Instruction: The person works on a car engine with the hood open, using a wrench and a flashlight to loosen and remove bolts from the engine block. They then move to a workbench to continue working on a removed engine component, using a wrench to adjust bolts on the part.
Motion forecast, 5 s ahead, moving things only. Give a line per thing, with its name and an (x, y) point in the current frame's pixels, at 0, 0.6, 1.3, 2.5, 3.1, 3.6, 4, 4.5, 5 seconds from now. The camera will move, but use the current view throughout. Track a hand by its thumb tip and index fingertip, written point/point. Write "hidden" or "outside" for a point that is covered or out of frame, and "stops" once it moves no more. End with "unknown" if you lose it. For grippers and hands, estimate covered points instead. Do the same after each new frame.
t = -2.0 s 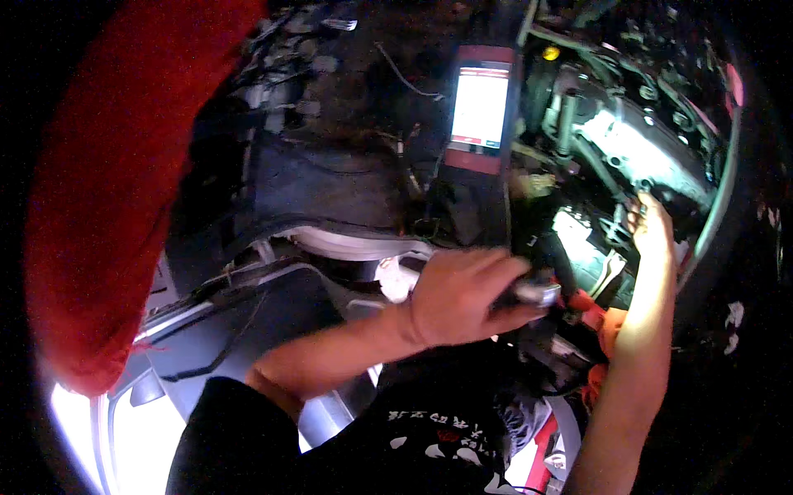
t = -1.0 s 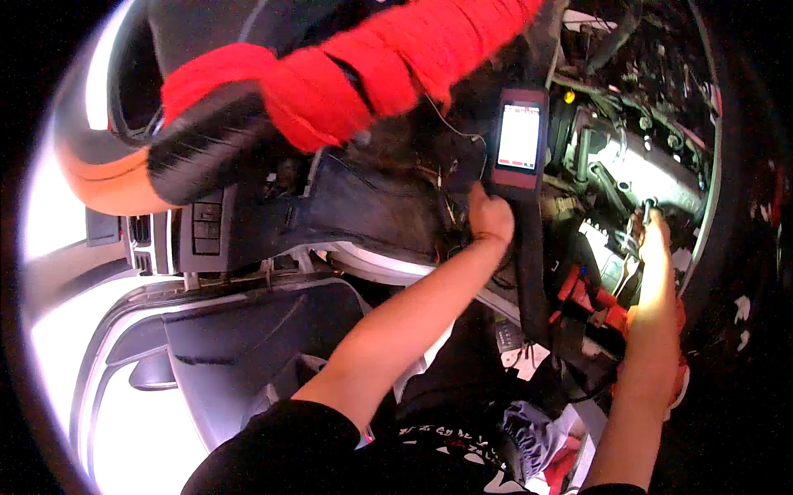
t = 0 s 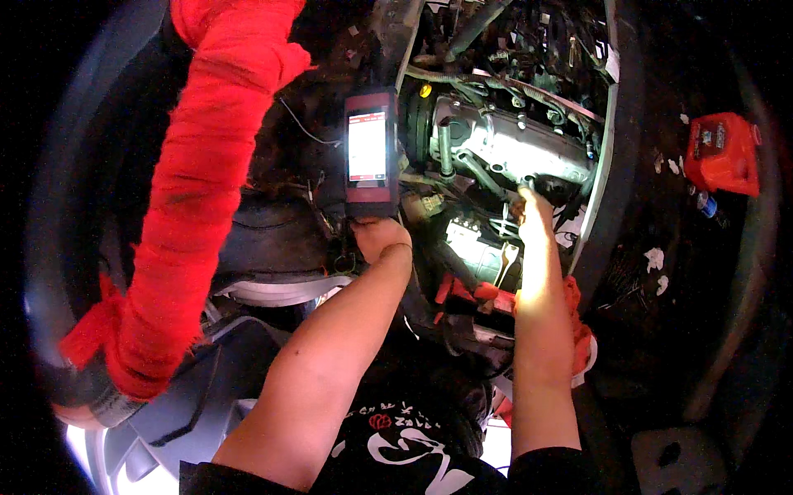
right hand: (526, 183)/(520, 188) (526, 182)/(520, 185) (530, 180)/(526, 185) (529, 179)/(525, 184) (527, 181)/(525, 184) (525, 181)/(519, 185) (525, 178)/(523, 180) (522, 189)/(532, 188) (523, 211)/(539, 212)

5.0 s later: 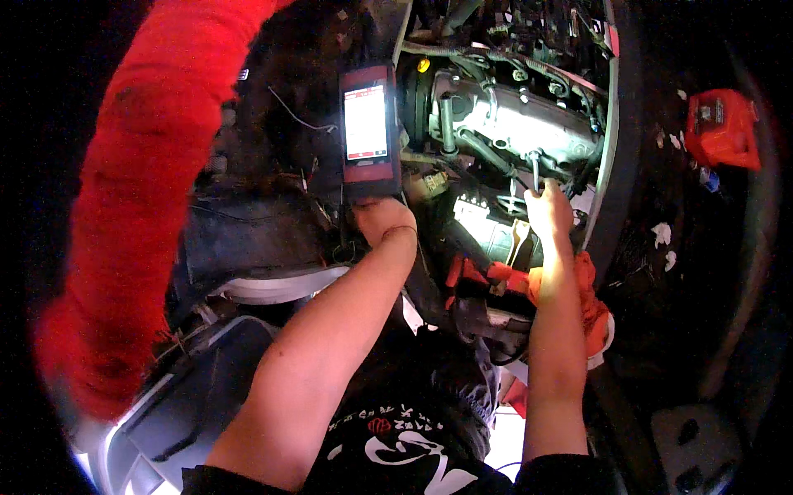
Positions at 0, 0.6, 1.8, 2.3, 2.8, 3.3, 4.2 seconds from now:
ratchet wrench with black handle: hidden hidden hidden hidden hidden (383, 222) (407, 231)
long metal spark plug socket: (535, 174) (560, 183) (564, 174) (561, 177) (562, 176) (569, 175) (560, 179)
left hand: (361, 195)/(364, 199) (363, 188)/(364, 190) (366, 192)/(363, 195) (366, 194)/(360, 196) (371, 197)/(364, 196) (330, 223)/(323, 218) (403, 249)/(396, 219)
right hand: (528, 188)/(545, 189) (556, 193)/(549, 200) (561, 177)/(564, 183) (559, 176)/(558, 179) (561, 169)/(562, 177) (563, 179)/(567, 188) (566, 191)/(549, 186)

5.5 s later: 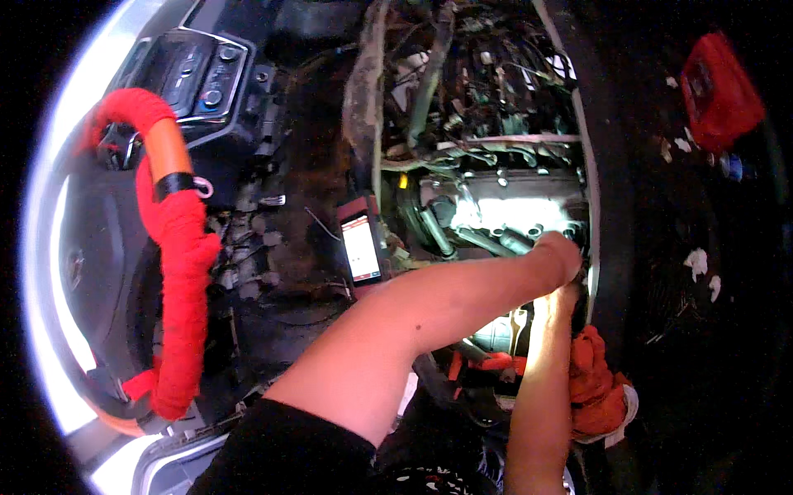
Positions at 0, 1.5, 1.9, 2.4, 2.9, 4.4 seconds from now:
ratchet wrench with black handle: hidden hidden (385, 343) (378, 323) (374, 312) (367, 311)
left hand: (563, 272)/(559, 269) (548, 291)/(543, 280) (397, 342)/(395, 343) (386, 315)/(377, 310) (386, 313)/(389, 312) (393, 317)/(393, 320)
right hand: (567, 255)/(561, 247) (570, 250)/(566, 255) (574, 246)/(570, 250) (585, 236)/(582, 241) (584, 234)/(571, 245) (591, 236)/(582, 242)

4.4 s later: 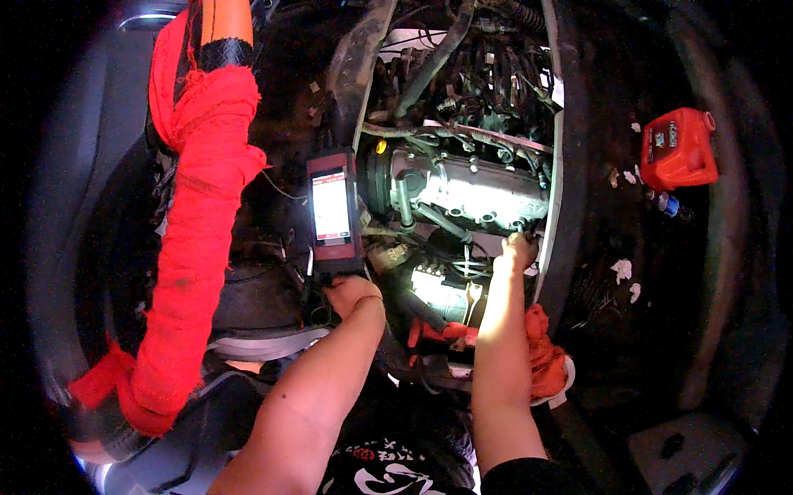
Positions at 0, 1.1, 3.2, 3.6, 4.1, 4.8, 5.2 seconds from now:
long metal spark plug socket: (519, 230) (516, 234) (520, 233) (522, 234) (520, 237) (297, 336) hidden
left hand: (334, 280)/(330, 284) (332, 280)/(332, 281) (337, 273)/(338, 280) (345, 270)/(348, 274) (349, 275)/(345, 280) (301, 316)/(316, 319) (290, 222)/(287, 225)
right hand: (530, 229)/(520, 233) (523, 228)/(521, 234) (520, 240)/(517, 250) (515, 252)/(518, 252) (516, 261)/(521, 261) (322, 378)/(330, 362) (358, 360)/(363, 354)

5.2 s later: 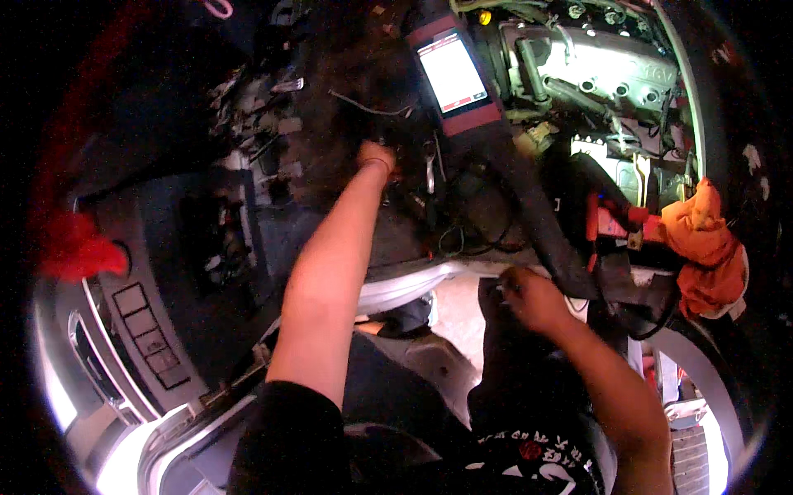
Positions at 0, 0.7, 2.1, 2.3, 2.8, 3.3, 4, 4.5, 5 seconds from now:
flexible metal pickup tool with black handle: (378, 113) (392, 143) (643, 214) (644, 204) (646, 197) (646, 174) (653, 230) (662, 275) (658, 283)
left hand: (394, 145)/(391, 151) (367, 117)/(369, 118) (640, 156)/(641, 158) (638, 167)/(642, 168) (643, 161)/(645, 160) (644, 160)/(649, 163) (654, 165)/(658, 168) (673, 206)/(679, 216) (672, 220)/(675, 232)
right hand: (508, 287)/(512, 278) (529, 321)/(531, 313) (646, 122)/(644, 124) (648, 113)/(647, 111) (642, 110)/(643, 106) (638, 104)/(642, 103) (647, 128)/(636, 125) (656, 158)/(646, 161) (648, 169)/(637, 174)

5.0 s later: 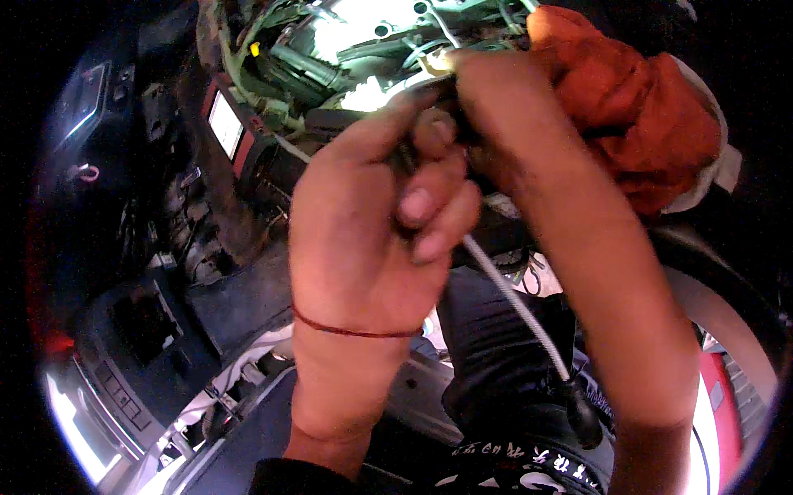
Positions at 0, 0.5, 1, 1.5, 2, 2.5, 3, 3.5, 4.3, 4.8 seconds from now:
flexible metal pickup tool with black handle: (444, 210) (491, 115) (478, 99) (515, 96) (473, 70) (527, 33) (524, 24) (512, 15) (500, 31) (515, 41)
left hand: (404, 96)/(424, 108) (425, 45)/(438, 50) (415, 33)/(431, 33) (445, 53)/(457, 57) (471, 112)/(486, 107) (514, 103)/(523, 63) (505, 96)/(512, 63) (467, 50)/(493, 41) (440, 71)/(463, 52) (447, 110)/(455, 70)
right hand: (452, 62)/(447, 78) (445, 30)/(440, 37) (441, 31)/(442, 36) (438, 29)/(447, 37) (452, 30)/(466, 38) (476, 53)/(490, 63) (470, 35)/(486, 43) (454, 14)/(468, 22) (440, 19)/(449, 24) (435, 21)/(449, 30)

